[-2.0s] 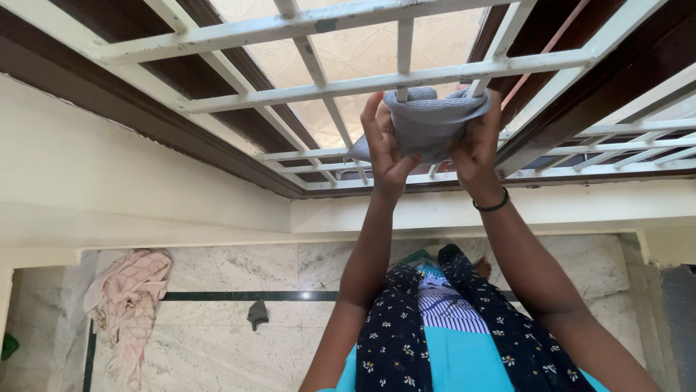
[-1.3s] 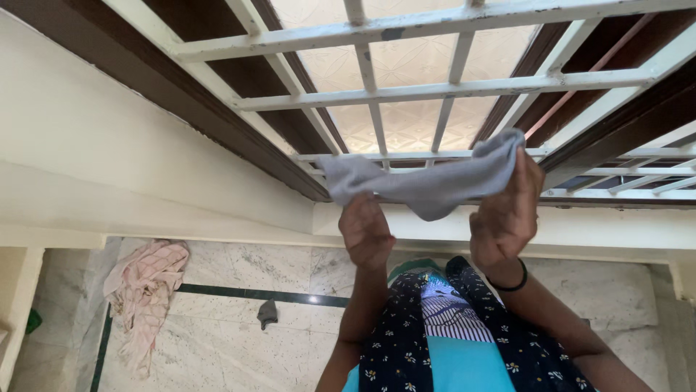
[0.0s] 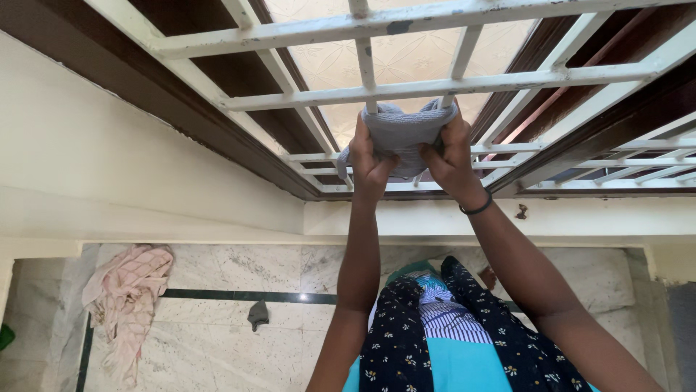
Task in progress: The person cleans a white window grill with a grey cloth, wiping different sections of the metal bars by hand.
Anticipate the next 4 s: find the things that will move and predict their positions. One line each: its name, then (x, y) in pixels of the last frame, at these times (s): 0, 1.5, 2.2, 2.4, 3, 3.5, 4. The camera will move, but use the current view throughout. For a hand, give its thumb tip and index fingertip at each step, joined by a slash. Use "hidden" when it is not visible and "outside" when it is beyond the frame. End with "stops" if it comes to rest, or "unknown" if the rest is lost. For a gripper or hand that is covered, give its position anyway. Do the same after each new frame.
grey cloth: (403, 135) (400, 155) (396, 150) (391, 150) (388, 173) (374, 175) (395, 151)
left hand: (396, 161)/(384, 109) (381, 129)/(379, 121) (359, 134)/(363, 135) (363, 134)/(360, 129) (369, 146)/(345, 118) (352, 213)/(289, 182) (345, 165)/(327, 117)
right hand: (425, 144)/(427, 102) outside/(548, 391) (504, 384)/(501, 378) (508, 391)/(499, 386) (408, 263)/(396, 251) (399, 210)/(385, 194) (432, 174)/(428, 151)

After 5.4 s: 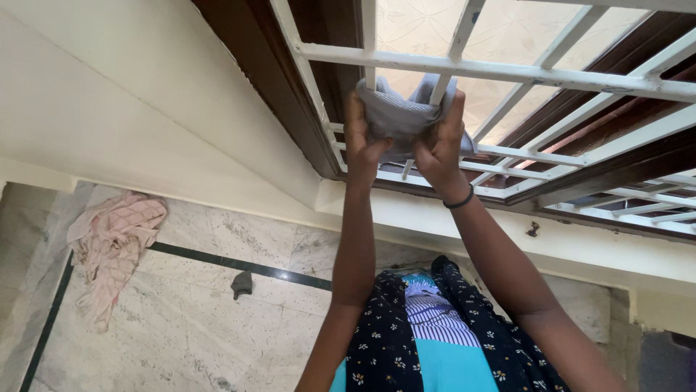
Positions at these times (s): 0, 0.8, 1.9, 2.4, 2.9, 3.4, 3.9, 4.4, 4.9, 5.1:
grey cloth: (405, 118) (480, 151) (450, 137) (443, 133) (431, 137) (483, 172) (493, 139) (484, 133) (474, 138) (474, 138)
left hand: (388, 143)/(365, 81) (432, 179)/(422, 99) (428, 157)/(433, 103) (422, 157)/(426, 100) (414, 162)/(383, 99) (431, 217)/(429, 149) (476, 163)/(485, 98) (471, 150)/(473, 103) (450, 163)/(460, 108) (450, 163)/(459, 106)
right hand: (422, 136)/(441, 83) (484, 192)/(579, 141) (473, 149)/(491, 117) (471, 159)/(487, 106) (450, 180)/(487, 106) (495, 218)/(563, 173) (511, 152)/(542, 94) (493, 147)/(549, 90) (482, 148)/(528, 95) (483, 146)/(521, 97)

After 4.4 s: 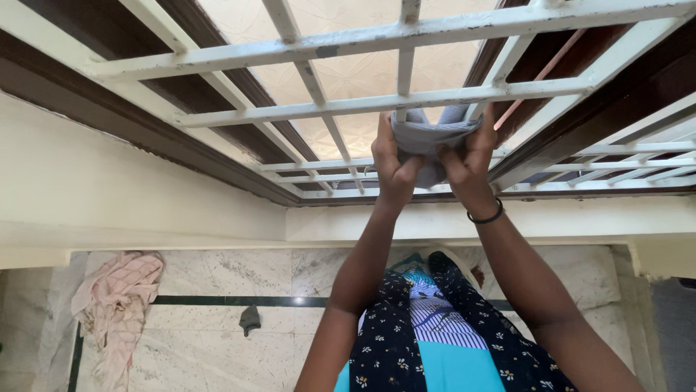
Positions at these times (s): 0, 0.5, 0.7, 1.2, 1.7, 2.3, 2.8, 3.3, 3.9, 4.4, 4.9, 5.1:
grey cloth: (430, 139) (423, 144) (421, 145) (418, 142) (417, 147) (401, 165) (492, 176) (459, 148) (470, 148) (477, 127) (465, 149) (466, 149)
left hand: (418, 157)/(411, 116) (405, 171)/(402, 121) (405, 171)/(400, 119) (401, 171)/(397, 121) (399, 173)/(395, 124) (375, 210)/(358, 157) (439, 238)/(428, 152) (453, 169)/(418, 109) (465, 166)/(446, 119) (467, 150)/(444, 94) (451, 171)/(429, 112) (451, 173)/(428, 114)
right hand: (443, 150)/(478, 91) (434, 152)/(463, 98) (434, 150)/(455, 101) (428, 155)/(457, 103) (429, 176)/(470, 111) (440, 203)/(459, 154) (489, 225)/(570, 170) (488, 155)/(495, 110) (498, 150)/(508, 125) (493, 129)/(521, 82) (492, 148)/(503, 118) (491, 153)/(502, 121)

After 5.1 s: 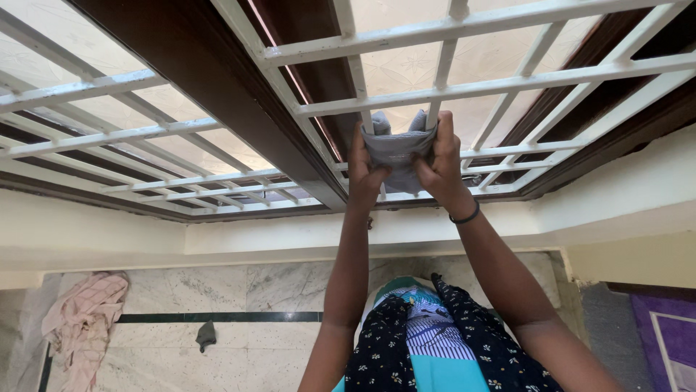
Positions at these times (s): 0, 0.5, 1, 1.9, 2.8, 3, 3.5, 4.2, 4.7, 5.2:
grey cloth: (399, 149) (397, 131) (399, 150) (430, 185) (431, 129) (427, 141) stops
left hand: (387, 172)/(366, 116) (394, 144)/(362, 91) (390, 170)/(367, 120) (398, 238)/(387, 168) (421, 146)/(407, 98) (416, 158)/(410, 117) (415, 165)/(410, 115) (411, 170)/(407, 111) stops
right hand: (420, 153)/(426, 122) (417, 126)/(440, 77) (422, 150)/(427, 119) (459, 215)/(479, 157) (449, 142)/(479, 90) (452, 147)/(457, 113) stops

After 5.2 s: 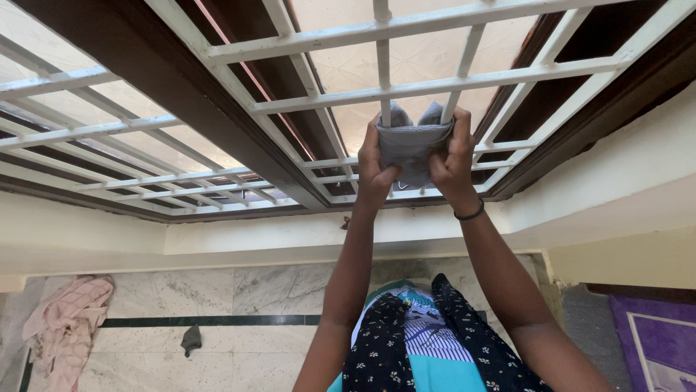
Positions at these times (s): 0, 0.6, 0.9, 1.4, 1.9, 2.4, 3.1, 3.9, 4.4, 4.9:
grey cloth: (413, 144) (414, 145) (411, 148) (481, 174) (472, 129) (461, 129) (461, 127) (462, 133) (441, 193) (411, 139)
left hand: (396, 173)/(391, 111) (398, 173)/(391, 112) (399, 177)/(367, 118) (428, 217)/(410, 141) (462, 144)/(457, 91) (450, 154)/(448, 114) (446, 160)/(448, 105) (448, 162)/(438, 106) (413, 242)/(399, 175) (409, 177)/(380, 110)
right hand: (438, 148)/(442, 113) (439, 164)/(444, 109) (437, 172)/(453, 108) (502, 222)/(569, 162) (496, 131)/(511, 86) (483, 138)/(493, 104) (480, 134)/(496, 95) (479, 148)/(505, 98) (476, 227)/(492, 174) (433, 155)/(449, 99)

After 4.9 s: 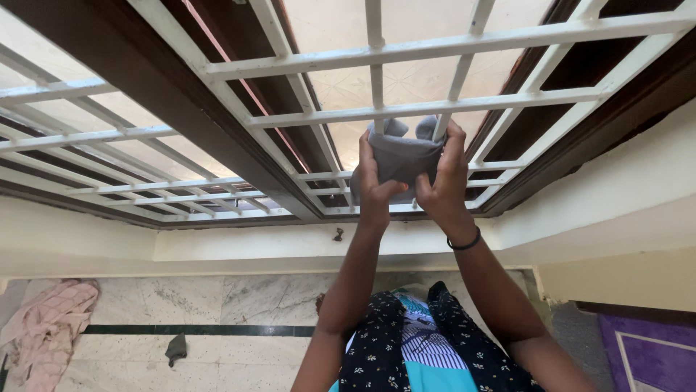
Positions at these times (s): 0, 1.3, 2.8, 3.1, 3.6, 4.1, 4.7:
grey cloth: (403, 156) (411, 177) (384, 158) (381, 160) (379, 160) (377, 161) (375, 164)
left hand: (401, 192)/(374, 126) (389, 205)/(374, 151) (374, 181)/(358, 126) (372, 183)/(357, 128) (370, 184)/(357, 128) (368, 186)/(354, 126) (374, 195)/(349, 147)
right hand: (425, 172)/(441, 118) (438, 197)/(451, 156) (403, 163)/(408, 134) (402, 164)/(405, 134) (399, 163)/(404, 134) (401, 169)/(403, 137) (398, 174)/(415, 133)

